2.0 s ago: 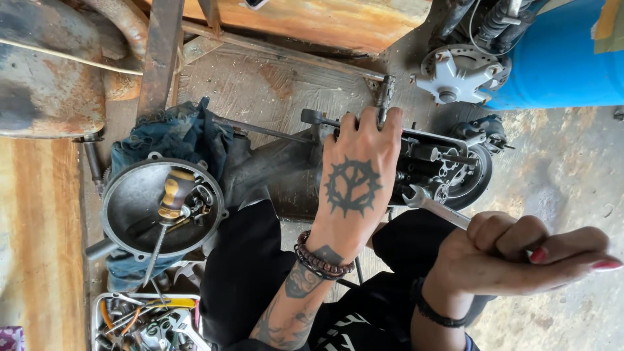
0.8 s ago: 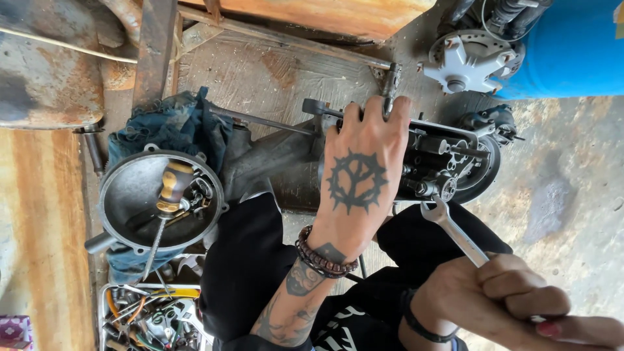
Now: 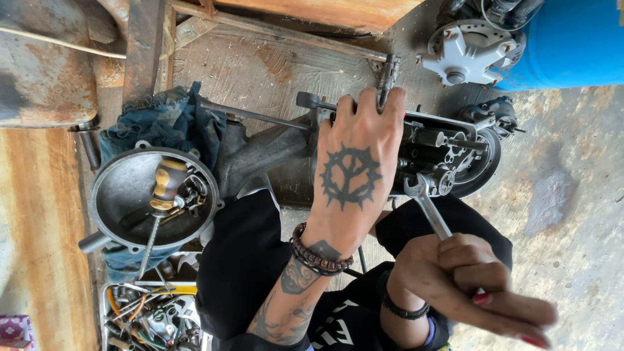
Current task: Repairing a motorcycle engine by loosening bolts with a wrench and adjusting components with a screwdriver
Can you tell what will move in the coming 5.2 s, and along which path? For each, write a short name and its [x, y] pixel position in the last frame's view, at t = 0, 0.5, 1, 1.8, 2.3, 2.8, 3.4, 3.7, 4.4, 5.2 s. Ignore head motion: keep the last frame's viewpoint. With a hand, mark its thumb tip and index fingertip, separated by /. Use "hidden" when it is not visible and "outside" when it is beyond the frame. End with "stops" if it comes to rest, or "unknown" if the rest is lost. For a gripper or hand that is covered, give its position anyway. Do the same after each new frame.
large silver open-end wrench: [441, 229] [464, 211] [509, 185] [379, 148] [374, 134] [344, 126] [329, 159] [330, 162] stops
smaller silver wrench: hidden hidden hidden hidden hidden [514, 166] [479, 175] [471, 167] [535, 174] hidden
left hand: [375, 118]/[390, 102] [381, 120]/[395, 98] [380, 126]/[393, 99] [433, 184]/[416, 195] [405, 132]/[393, 151] [372, 130]/[347, 119] [377, 142]/[354, 120] [379, 143]/[356, 117] [376, 145]/[357, 122] [376, 151]/[362, 109]
right hand: [510, 333]/[553, 314] [569, 278]/outside outside [502, 142]/[493, 140] [402, 164]/[405, 164] [504, 178]/[495, 178] [459, 199]/[463, 199] [451, 193]/[483, 207] [525, 175]/[532, 157] [410, 162]/[411, 165]

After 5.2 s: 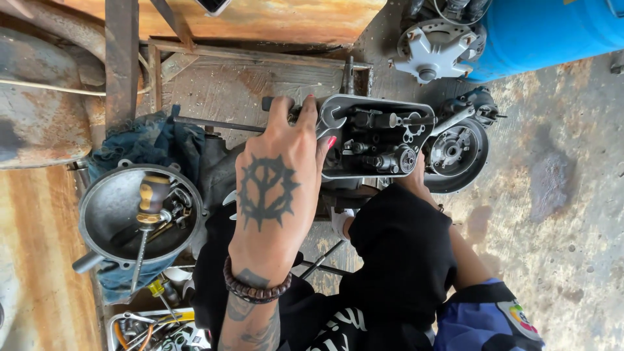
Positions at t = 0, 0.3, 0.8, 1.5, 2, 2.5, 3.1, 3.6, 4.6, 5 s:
large silver open-end wrench: [288, 154] [287, 157] [284, 156] [283, 155] [240, 116] [101, 339] hidden hidden hidden hidden
yellow and grey handled screwdriver: [148, 213] [148, 213] [148, 213] [148, 213] [148, 213] [148, 213] [148, 213] [148, 213] [80, 219] [328, 48]
left hand: [327, 134]/[308, 97] [329, 135]/[310, 99] [327, 135]/[306, 96] [328, 134]/[309, 100] [255, 124]/[240, 88] [91, 336]/[80, 331] [162, 304]/[157, 304] [113, 322]/[111, 317] [100, 223]/[21, 200] [347, 60]/outside
right hand: [392, 158]/[393, 160] [407, 159]/[406, 161] [425, 144]/[417, 137] [406, 171]/[417, 153] [450, 168]/[455, 158] [365, 223]/[357, 220] [298, 256]/[292, 255] [351, 263]/[343, 256] [575, 73]/[559, 70] [504, 78]/[494, 82]

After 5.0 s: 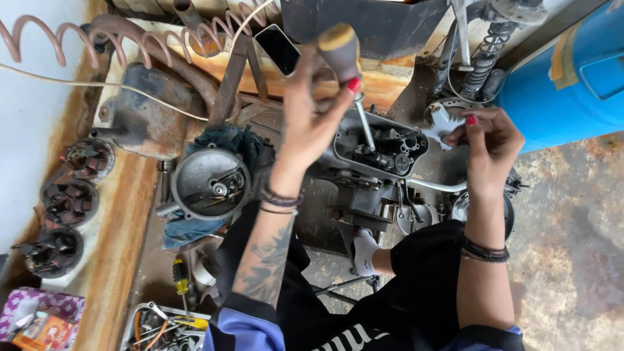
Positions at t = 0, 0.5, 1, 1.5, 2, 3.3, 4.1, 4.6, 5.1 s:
yellow and grey handled screwdriver: [349, 76] [324, 97] [333, 103] [319, 98] [318, 98] [320, 107] [317, 107] [313, 113] [299, 102]
left hand: [358, 81]/[340, 44] [330, 104]/[309, 66] [345, 110]/[318, 79] [327, 98]/[297, 74] [324, 99]/[295, 73] [335, 104]/[313, 78] [334, 105]/[311, 84] [333, 112]/[305, 100] [287, 99]/[268, 66]
right hand: [471, 115]/[466, 119] [442, 113]/[442, 113] [439, 117]/[440, 116] [388, 157]/[388, 143] [404, 141]/[405, 139] [434, 117]/[437, 120] [383, 158]/[386, 149] [388, 145]/[388, 136] [290, 89]/[287, 65]

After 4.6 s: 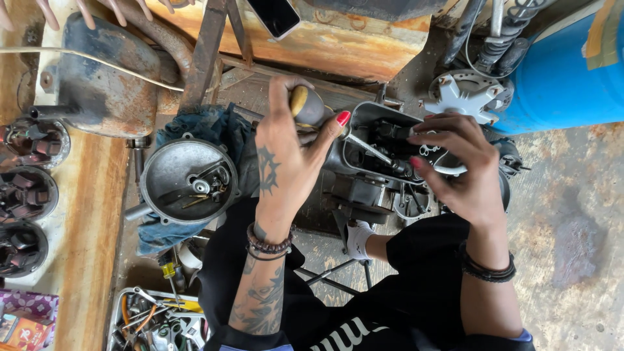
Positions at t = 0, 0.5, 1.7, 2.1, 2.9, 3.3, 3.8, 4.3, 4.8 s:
yellow and grey handled screwdriver: [320, 115] [305, 113] [291, 147] [315, 135] [336, 104] [332, 98] [322, 99] [330, 110] [321, 108]
left hand: [346, 116]/[310, 98] [290, 112]/[260, 52] [263, 116]/[294, 119] [282, 111]/[329, 76] [305, 98]/[326, 79] [299, 94]/[324, 82] [289, 96]/[326, 81] [311, 94]/[329, 64] [300, 95]/[316, 57]
right hand: [411, 156]/[412, 144] [297, 107]/[289, 56] [268, 121]/[297, 150] [285, 117]/[312, 139] [298, 101]/[314, 108] [297, 93]/[313, 102] [283, 99]/[294, 104] [293, 110]/[315, 115] [279, 108]/[305, 112]

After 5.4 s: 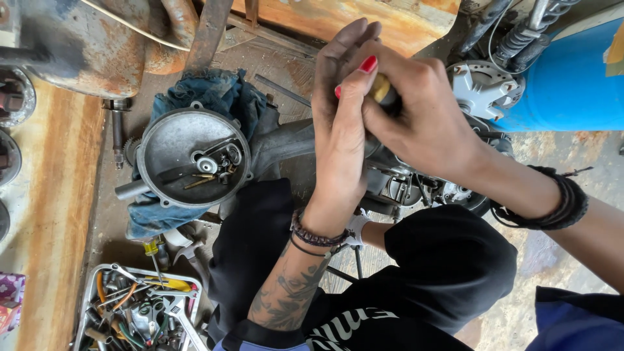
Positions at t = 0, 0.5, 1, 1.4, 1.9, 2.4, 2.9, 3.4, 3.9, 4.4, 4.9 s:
yellow and grey handled screwdriver: [384, 95] [355, 99] [382, 104] [359, 109] [353, 121] [379, 103] [392, 91] [393, 84] [396, 90] [390, 81] [362, 108]
left hand: [367, 71]/[362, 25] [331, 80]/[320, 63] [353, 84]/[347, 51] [334, 70]/[365, 63] [330, 84]/[351, 94] [353, 69]/[374, 80] [344, 61]/[382, 45] [347, 52]/[384, 41] [351, 60]/[390, 51] [339, 50]/[375, 34] [334, 69]/[370, 66]
right hand: [362, 89]/[354, 93] [338, 97]/[349, 120] [351, 116]/[343, 127] [329, 110]/[337, 138] [328, 101]/[342, 130] [349, 94]/[369, 124] [353, 89]/[366, 119] [362, 80]/[371, 110] [362, 85]/[368, 114] [358, 78]/[374, 105] [336, 98]/[334, 121]

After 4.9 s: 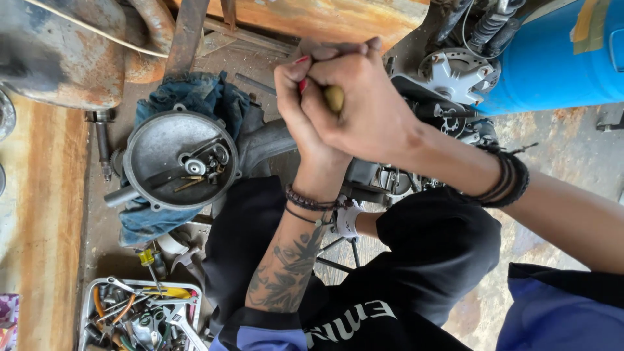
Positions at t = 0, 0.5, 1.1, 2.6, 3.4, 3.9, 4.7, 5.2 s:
yellow and grey handled screwdriver: [334, 99] [339, 97] [348, 85] [348, 85] [351, 81] [332, 88] [327, 116] [331, 114]
left hand: [304, 64]/[337, 58] [296, 71]/[323, 54] [313, 62]/[345, 40] [308, 58]/[341, 47] [315, 58]/[345, 48] [309, 43]/[316, 74] [305, 77]/[330, 81] [308, 77]/[323, 82]
right hand: [309, 93]/[309, 115] [305, 91]/[341, 103] [328, 84]/[324, 74] [318, 76]/[323, 78] [320, 70]/[324, 77] [317, 74]/[322, 90] [295, 67]/[309, 89] [297, 54]/[315, 81]

